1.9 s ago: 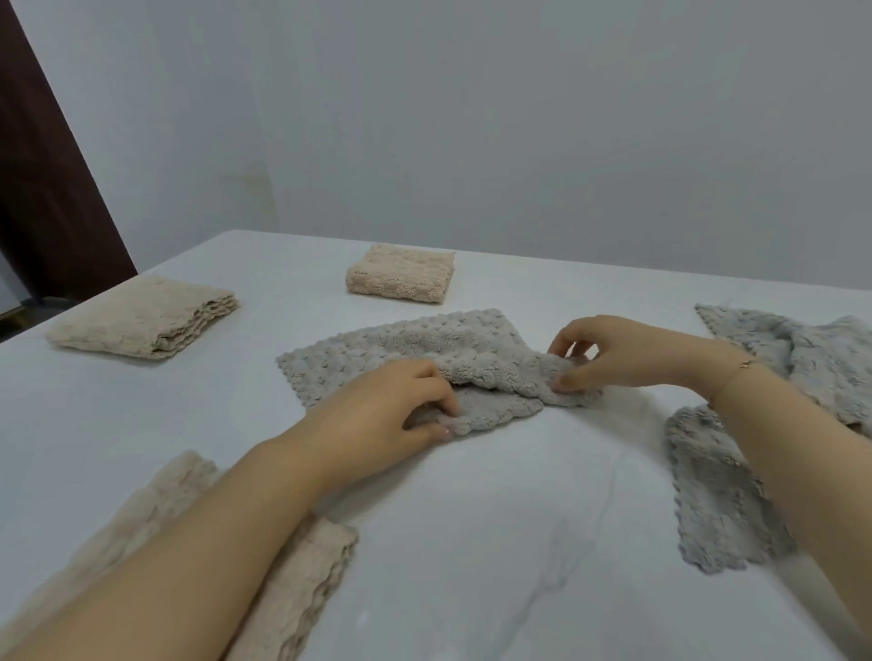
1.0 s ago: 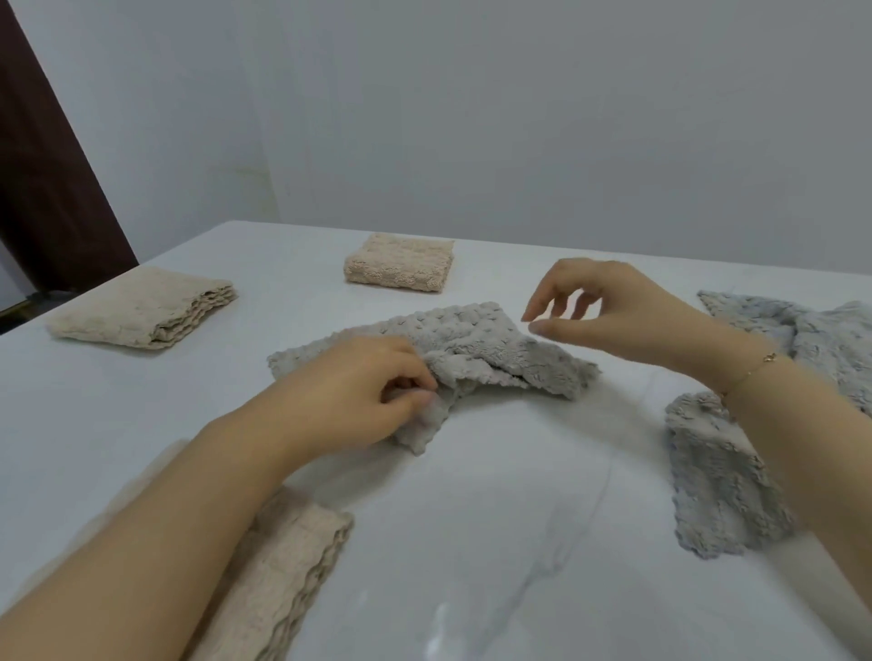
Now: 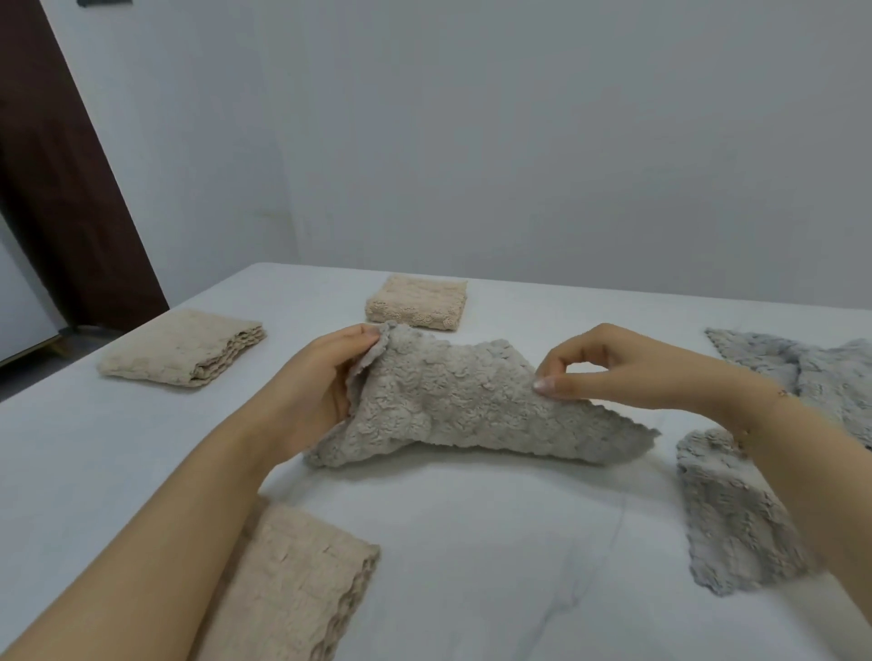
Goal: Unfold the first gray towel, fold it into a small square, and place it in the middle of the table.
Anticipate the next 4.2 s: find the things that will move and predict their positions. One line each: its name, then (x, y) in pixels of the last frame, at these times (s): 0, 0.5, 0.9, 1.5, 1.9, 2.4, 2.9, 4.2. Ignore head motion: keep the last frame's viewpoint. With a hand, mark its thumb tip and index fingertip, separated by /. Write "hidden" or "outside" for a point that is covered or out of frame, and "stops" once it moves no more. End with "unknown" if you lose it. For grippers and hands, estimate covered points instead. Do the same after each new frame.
gray textured towel: (463, 399) (469, 432) (453, 414) (436, 415) (435, 417) (431, 411) (444, 411) (471, 409)
left hand: (383, 337)/(399, 345) (407, 385)/(402, 379) (354, 356)/(355, 375) (326, 371)/(300, 395) (323, 370)/(298, 391) (419, 414)/(410, 373) (376, 394)/(366, 363) (410, 329)/(396, 315)
right hand: (532, 385)/(566, 404) (522, 377)/(532, 409) (540, 377)/(549, 387) (522, 359)/(526, 373) (513, 355)/(534, 364) (446, 403)/(447, 364) (514, 388)/(523, 356) (544, 364)/(526, 377)

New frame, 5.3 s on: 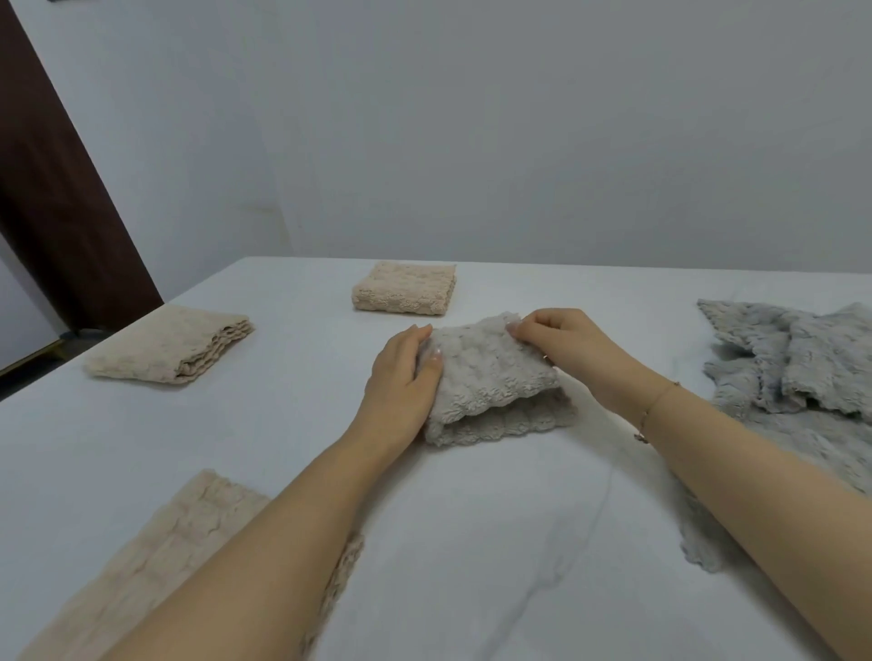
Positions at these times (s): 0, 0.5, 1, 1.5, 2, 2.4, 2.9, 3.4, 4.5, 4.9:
gray textured towel: (490, 375) (500, 384) (490, 385) (477, 389) (493, 385) (504, 359) (532, 296) (625, 298) (645, 286) (651, 286)
gray textured towel: (804, 439) (804, 439) (804, 439) (804, 439) (804, 439) (804, 439) (804, 439) (804, 439) (804, 439) outside
left hand: (434, 347)/(431, 322) (468, 379)/(453, 338) (431, 342)/(424, 309) (455, 387)/(449, 349) (432, 360)/(407, 392) (476, 341)/(450, 334) (521, 280)/(514, 277) (613, 286)/(580, 274) (629, 286)/(605, 272) (715, 343)/(694, 336)
right hand: (507, 326)/(518, 348) (532, 344)/(536, 361) (530, 322)/(523, 297) (487, 376)/(486, 342) (532, 349)/(577, 385) (523, 351)/(539, 347) (575, 277)/(576, 276) (666, 281)/(671, 281) (690, 277)/(694, 257) (775, 288)/(761, 271)

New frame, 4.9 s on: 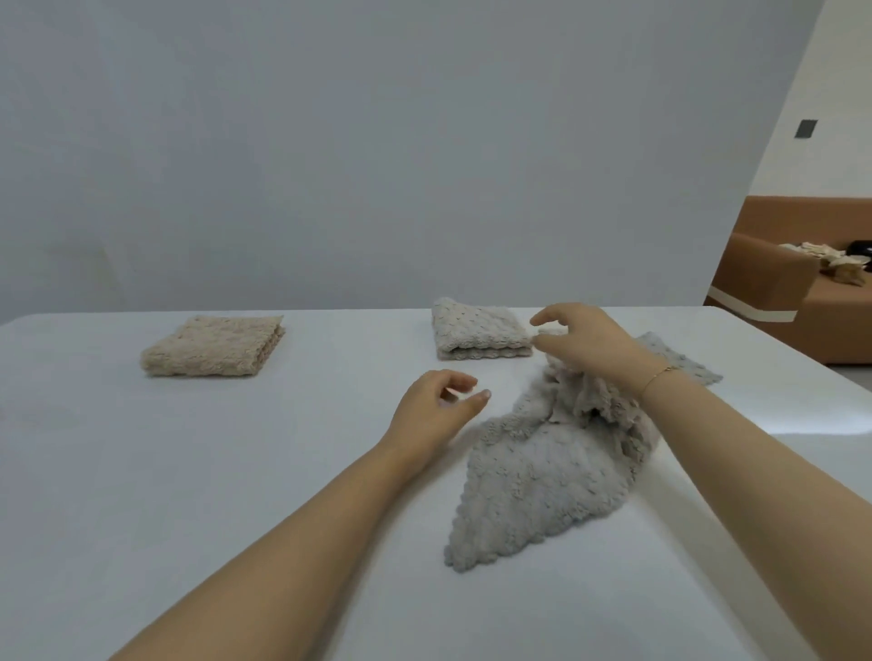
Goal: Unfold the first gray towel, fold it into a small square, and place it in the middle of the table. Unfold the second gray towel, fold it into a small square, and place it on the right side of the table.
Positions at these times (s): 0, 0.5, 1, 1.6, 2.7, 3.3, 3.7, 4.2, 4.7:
gray textured towel: (559, 457) (520, 538) (281, 576) (127, 541) (92, 468) outside outside outside (15, 546)
left hand: (488, 390)/(479, 382) (473, 421)/(459, 443) (281, 426)/(279, 457) (135, 439)/(132, 427) (151, 355)/(183, 385) outside/(2, 289) (64, 329)/(63, 346) outside outside
right hand: (536, 334)/(529, 317) (535, 416)/(526, 396) (430, 438)/(435, 422) (456, 435)/(473, 444) (300, 418)/(331, 408) (316, 271)/(308, 273) (314, 289)/(315, 304) (308, 219)/(297, 217) (292, 432)/(303, 450)

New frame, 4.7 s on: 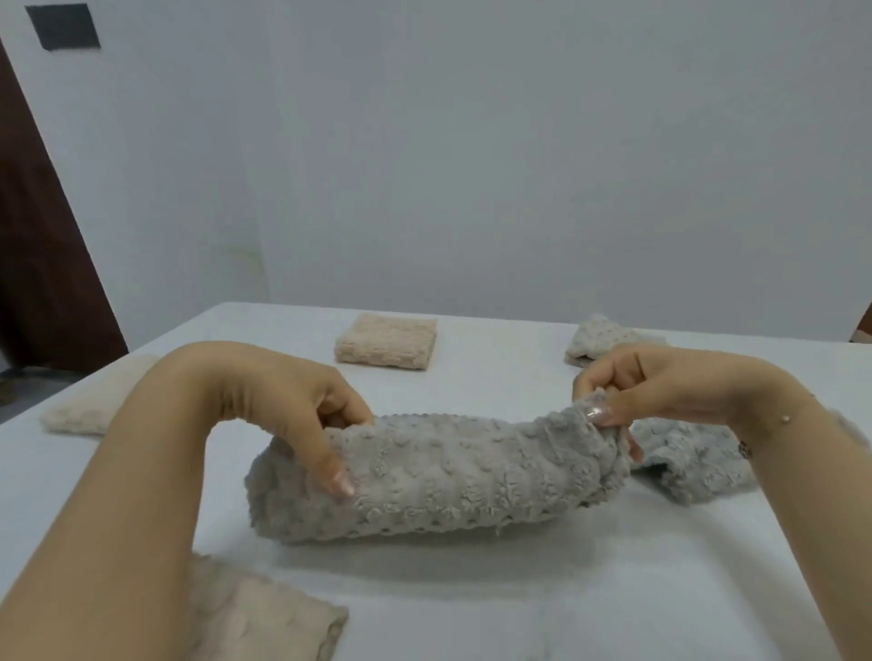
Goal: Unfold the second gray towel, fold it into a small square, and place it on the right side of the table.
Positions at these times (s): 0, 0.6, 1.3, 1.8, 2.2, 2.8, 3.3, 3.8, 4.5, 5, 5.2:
gray textured towel: (443, 474) (449, 473) (449, 466) (456, 467) (451, 463) (456, 472) (459, 476) (445, 471) (432, 480) (475, 503) (447, 491)
left hand: (351, 500)/(358, 484) (375, 434)/(336, 426) (381, 399)/(370, 355) (438, 462)/(435, 420) (437, 460)/(435, 420) (437, 474)/(439, 423) (458, 469)/(458, 431) (606, 545)/(598, 537) (543, 498)/(582, 507) (442, 450)/(415, 422) (382, 434)/(375, 417)
right hand: (579, 419)/(582, 436) (549, 426)/(572, 439) (552, 400)/(569, 417) (556, 512)/(593, 513) (587, 466)/(580, 466) (568, 473)/(554, 456) (604, 473)/(583, 480) (593, 447)/(576, 437) (588, 499)/(561, 472) (527, 417)/(517, 423) (456, 395)/(464, 413)

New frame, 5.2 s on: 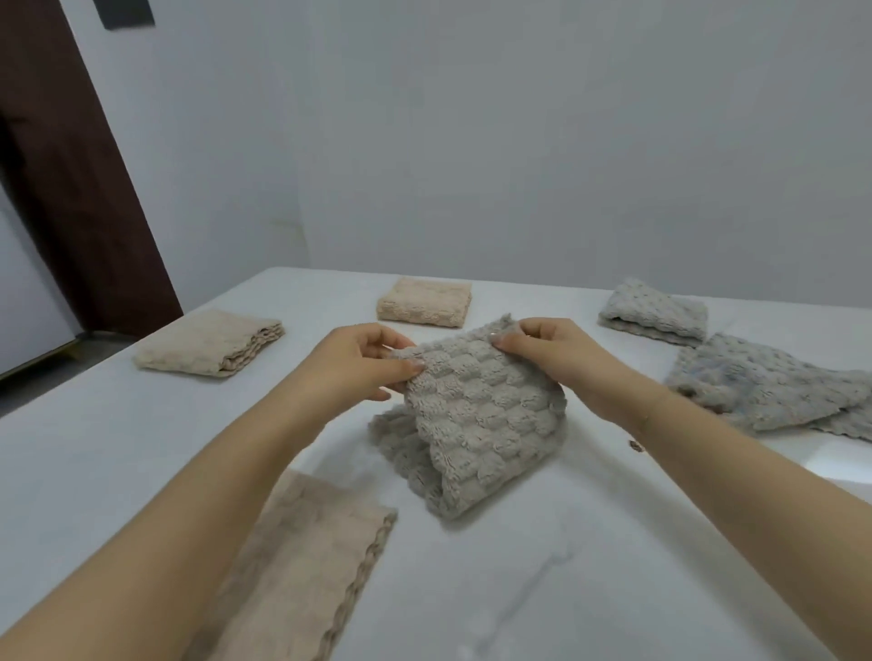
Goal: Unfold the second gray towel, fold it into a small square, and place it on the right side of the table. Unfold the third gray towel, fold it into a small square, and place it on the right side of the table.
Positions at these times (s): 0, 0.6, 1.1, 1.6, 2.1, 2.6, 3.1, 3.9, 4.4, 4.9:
gray textured towel: (480, 420) (474, 442) (466, 441) (470, 441) (462, 432) (453, 436) (532, 445) (806, 628) (795, 630) (795, 630)
left hand: (423, 366)/(416, 353) (393, 403)/(393, 408) (377, 405)/(382, 395) (481, 436)/(463, 393) (482, 444)/(465, 392) (390, 403)/(363, 407) (481, 393)/(466, 392) (789, 562)/(751, 542) (740, 483)/(711, 453) (688, 400)/(674, 377)
right hand: (489, 338)/(496, 355) (455, 368)/(470, 386) (486, 398)/(491, 385) (490, 403)/(494, 393) (490, 402)/(506, 405) (476, 407)/(503, 420) (593, 459)/(592, 401) outside outside (799, 427)/(783, 405)

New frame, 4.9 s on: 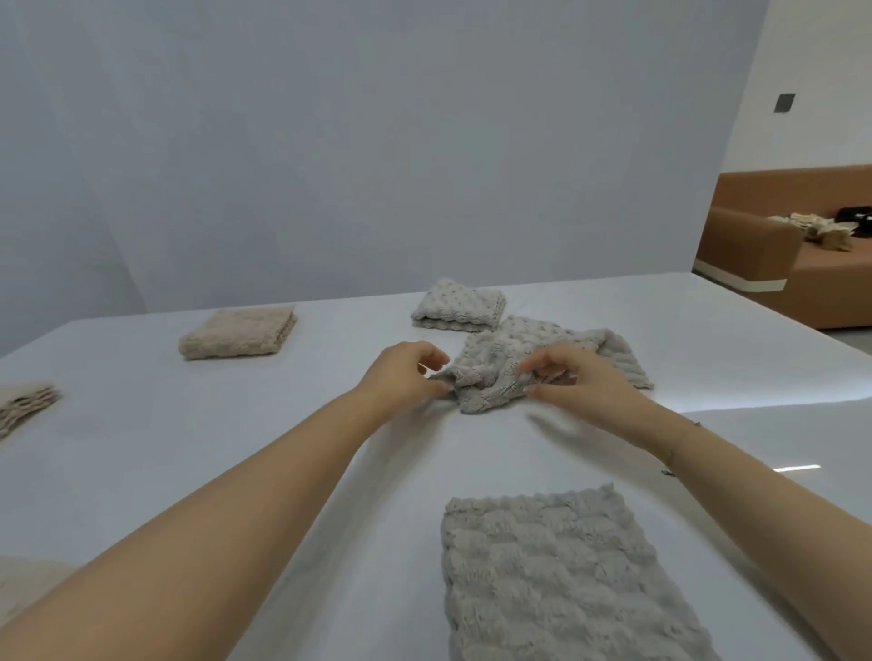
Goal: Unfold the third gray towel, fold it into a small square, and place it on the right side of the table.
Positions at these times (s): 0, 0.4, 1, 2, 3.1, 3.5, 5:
gray textured towel: (525, 357) (519, 360) (400, 392) (354, 445) (342, 400) (324, 404) (297, 395)
left hand: (454, 384)/(447, 365) (446, 361)/(446, 364) (291, 271)/(293, 278) (231, 407)/(232, 415) (170, 366)/(160, 382) (118, 347)/(129, 362) (67, 393)/(83, 405)
right hand: (528, 389)/(517, 373) (498, 399)/(493, 355) (324, 316)/(341, 334) (311, 427)/(307, 414) (349, 323)/(352, 332) (338, 396)/(357, 396) (374, 377)/(389, 374)

